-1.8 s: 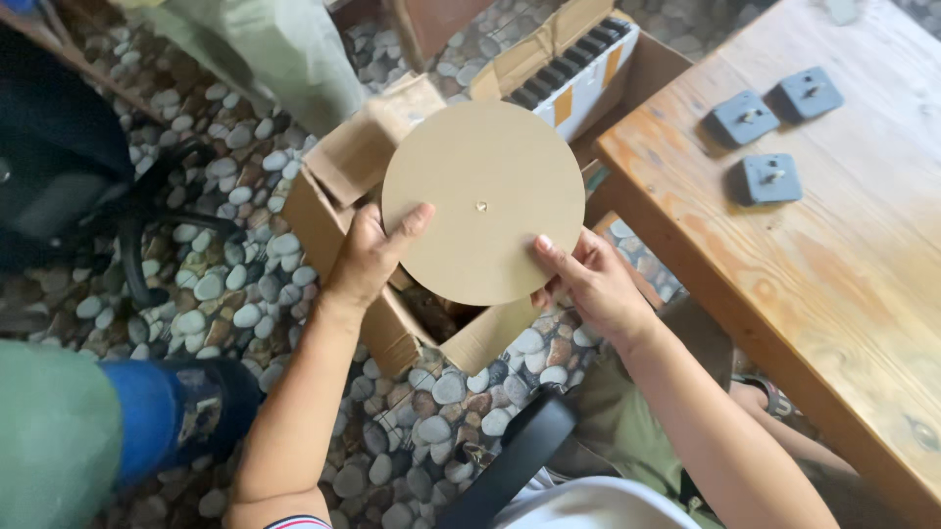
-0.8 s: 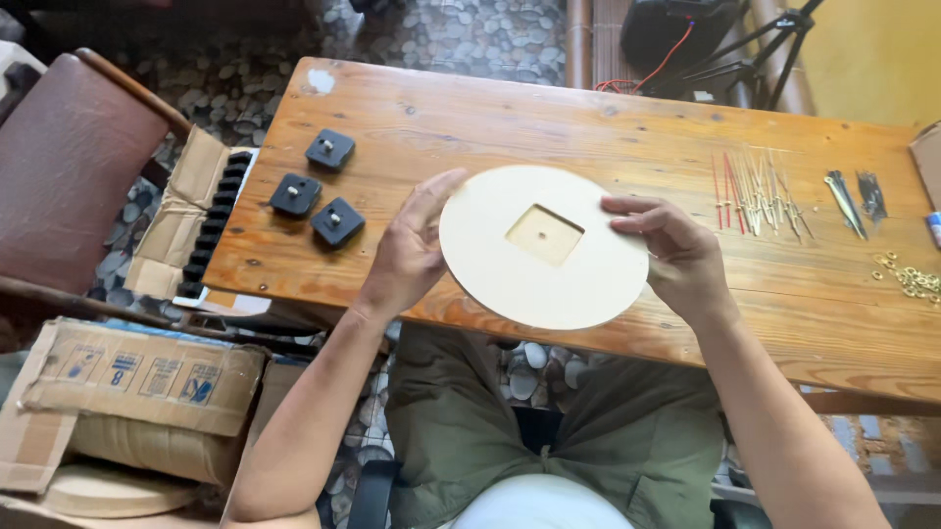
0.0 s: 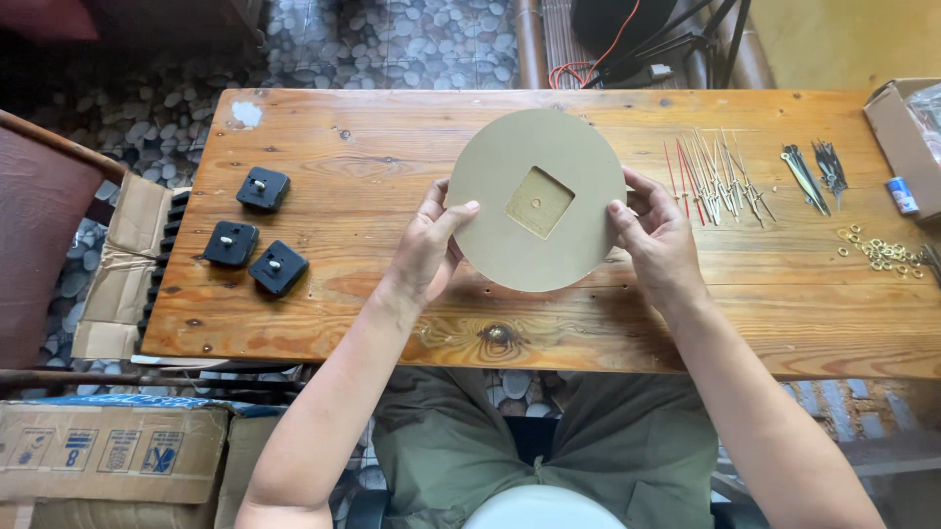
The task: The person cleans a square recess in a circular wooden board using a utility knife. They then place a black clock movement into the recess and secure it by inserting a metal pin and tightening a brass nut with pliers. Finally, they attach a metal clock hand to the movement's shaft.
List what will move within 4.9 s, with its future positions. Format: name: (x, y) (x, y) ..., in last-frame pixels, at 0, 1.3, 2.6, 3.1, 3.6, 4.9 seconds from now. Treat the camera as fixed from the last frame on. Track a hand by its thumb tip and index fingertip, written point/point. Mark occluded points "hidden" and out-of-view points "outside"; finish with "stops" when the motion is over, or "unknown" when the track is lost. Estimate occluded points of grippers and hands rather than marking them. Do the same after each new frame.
round wooden board: (535, 201) (523, 220) (522, 217) (529, 216) (532, 212) (533, 220)
yellow and black utility knife: hidden outside outside hidden hidden (573, 247)
left hand: (471, 204)/(467, 182) (482, 207)/(498, 204) (481, 195)/(496, 184) (485, 193)/(505, 197) (485, 199)/(503, 212) (501, 236)/(510, 245)
right hand: (619, 203)/(624, 169) (539, 233)/(610, 167) outside unknown

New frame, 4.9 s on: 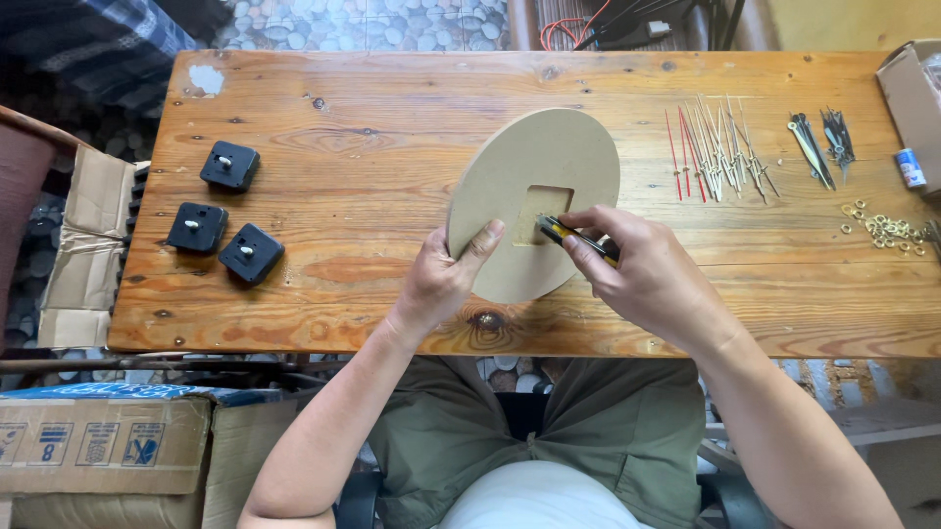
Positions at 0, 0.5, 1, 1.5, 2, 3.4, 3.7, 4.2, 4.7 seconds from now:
round wooden board: (534, 206) (534, 206) (525, 207) (525, 204) (524, 205) (532, 204) (527, 205) (528, 216) (553, 208)
yellow and black utility knife: (579, 242) (577, 278) (574, 244) (571, 236) (571, 238) (584, 279) (578, 258) (671, 233) (698, 262)
left hand: (501, 226)/(512, 234) (503, 240)/(512, 245) (491, 232)/(504, 248) (492, 234)/(503, 250) (494, 234)/(505, 248) (502, 242)/(506, 262) (498, 232)/(507, 255) (464, 230)/(480, 215) (496, 227)/(449, 177)
right hand: (571, 242)/(561, 227) (561, 247)/(555, 230) (589, 248)/(575, 230) (591, 240)/(564, 228) (595, 245)/(566, 233) (574, 243)/(550, 246) (565, 252)/(561, 225) (628, 223)/(655, 216) (653, 218)/(685, 248)

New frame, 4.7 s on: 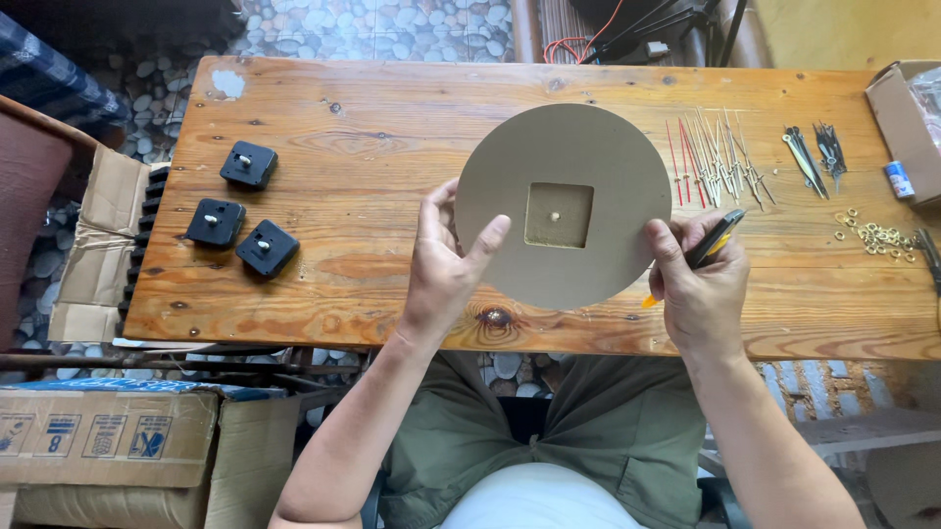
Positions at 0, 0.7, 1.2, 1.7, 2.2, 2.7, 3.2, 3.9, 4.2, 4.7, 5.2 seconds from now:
round wooden board: (562, 207) (552, 201) (552, 201) (571, 243) (530, 209) (529, 207) (529, 206) (534, 201) (539, 199) (515, 200) (508, 196)
yellow and black utility knife: (703, 250) (689, 265) (689, 264) (637, 370) (651, 303) (592, 231) (607, 226) (598, 267) (608, 270) (709, 244) outside
left hand: (508, 223)/(463, 176) (533, 211)/(438, 153) (531, 208)/(439, 150) (455, 204)/(508, 208) (477, 232)/(464, 185) (474, 231)/(462, 183) (479, 236)/(468, 189) (494, 250)/(486, 195) (493, 249)/(485, 195) (463, 216)/(454, 182) (453, 208)/(457, 175)
right hand: (657, 219)/(687, 247) (643, 230)/(675, 269) (642, 228)/(673, 265) (618, 303)/(638, 330) (613, 290)/(651, 283) (590, 240)/(580, 216) (583, 230)/(573, 215) (594, 238)/(570, 234) (597, 240)/(567, 242) (715, 243)/(704, 217) outside

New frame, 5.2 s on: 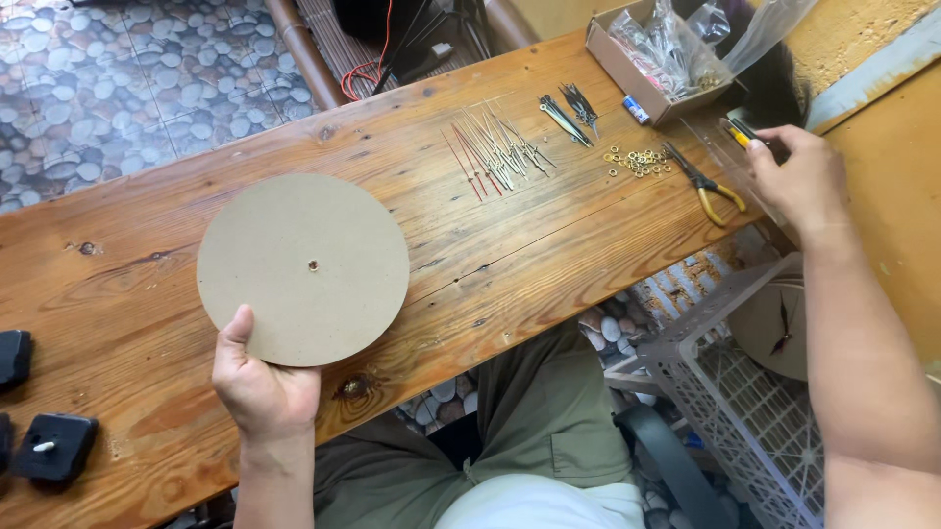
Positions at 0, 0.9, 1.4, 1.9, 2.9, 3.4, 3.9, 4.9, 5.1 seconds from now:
round wooden board: (304, 269) (311, 268) (317, 260) (341, 273) (350, 299) (379, 290) (368, 279) (335, 275) (337, 279)
yellow and black utility knife: (750, 141) (727, 163) hidden hidden hidden hidden hidden hidden hidden
left hand: (241, 311)/(243, 270) (251, 311)/(248, 268) (258, 299)/(251, 268) (274, 320)/(288, 285) (294, 355)/(307, 314) (308, 336)/(289, 297) (281, 312)/(277, 279) (93, 443)/outside (107, 441)/outside
right hand: (752, 146)/(754, 141) (736, 157)/(732, 147) unknown

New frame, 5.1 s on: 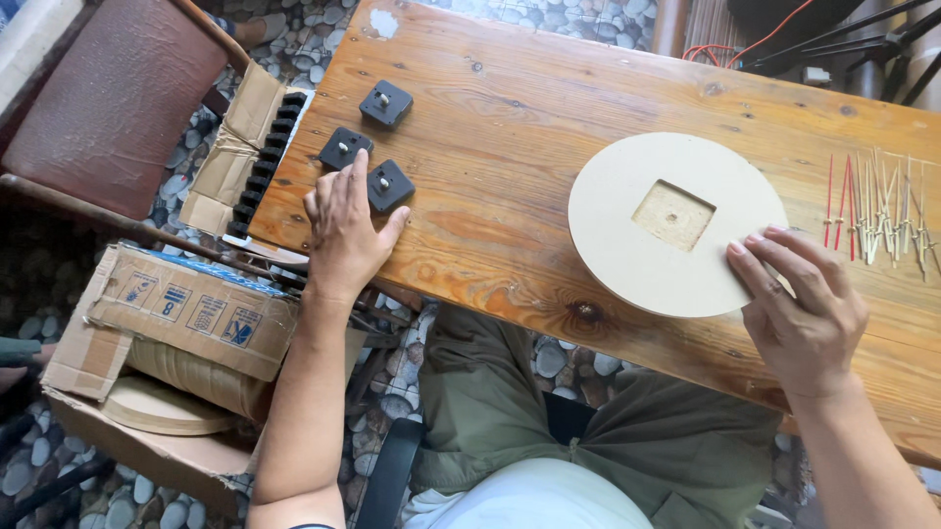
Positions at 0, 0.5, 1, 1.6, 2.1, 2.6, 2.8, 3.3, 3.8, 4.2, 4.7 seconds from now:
round wooden board: (676, 223) (666, 225) (679, 232) (693, 234) (693, 230) (691, 231) (691, 230) (685, 226) (658, 155) (697, 144) (675, 154)
black square clock movement: (387, 187) (497, 188) (651, 227) (660, 207) (669, 218) (677, 212) (670, 211) (670, 209) (649, 157) (712, 137) (716, 132)
left hand: (408, 211)/(363, 151) (504, 223)/(473, 159) (651, 200)/(633, 241) (648, 190)/(664, 187) (656, 204)/(649, 186) (664, 202)/(647, 187) (654, 201)/(626, 173) (619, 180)/(633, 207) (596, 133)/(610, 149) (649, 117)/(652, 127) (636, 126)/(643, 127)
right hand: (764, 278)/(731, 252) (732, 269)/(721, 253) (752, 290)/(728, 263) (762, 290)/(740, 265) (761, 281)/(738, 263) (761, 287)/(741, 261) (764, 290)/(742, 257) (764, 288)/(739, 256) (716, 230)/(747, 144) (689, 160)/(731, 95) (721, 140)/(726, 112)

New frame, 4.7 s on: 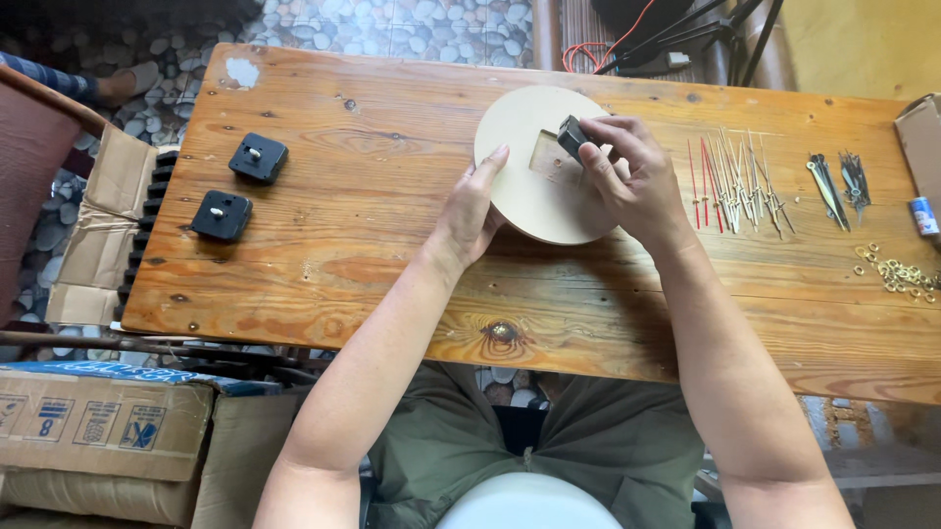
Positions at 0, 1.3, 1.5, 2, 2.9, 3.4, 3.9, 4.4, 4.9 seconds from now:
round wooden board: (551, 165) (548, 166) (547, 168) (546, 166) (567, 137) (560, 183) (564, 167) (577, 178) (583, 183)
black square clock movement: (579, 141) (552, 159) (553, 160) (553, 162) (566, 151) hidden hidden hidden hidden
left hand: (509, 145)/(519, 143) (507, 145)/(514, 137) (507, 143)/(516, 133) (505, 143)/(515, 139) (526, 147)/(505, 144) (491, 130)/(534, 150) (513, 162)/(518, 154) (528, 172)/(532, 168) (535, 172)/(541, 172)
right hand: (584, 148)/(584, 121) (562, 169)/(553, 145) (560, 178)/(553, 148) (552, 186)/(552, 151) (629, 166)/(639, 126) (637, 212)/(606, 209) (649, 177)/(650, 149) (619, 203)/(625, 170) (621, 201)/(631, 172)

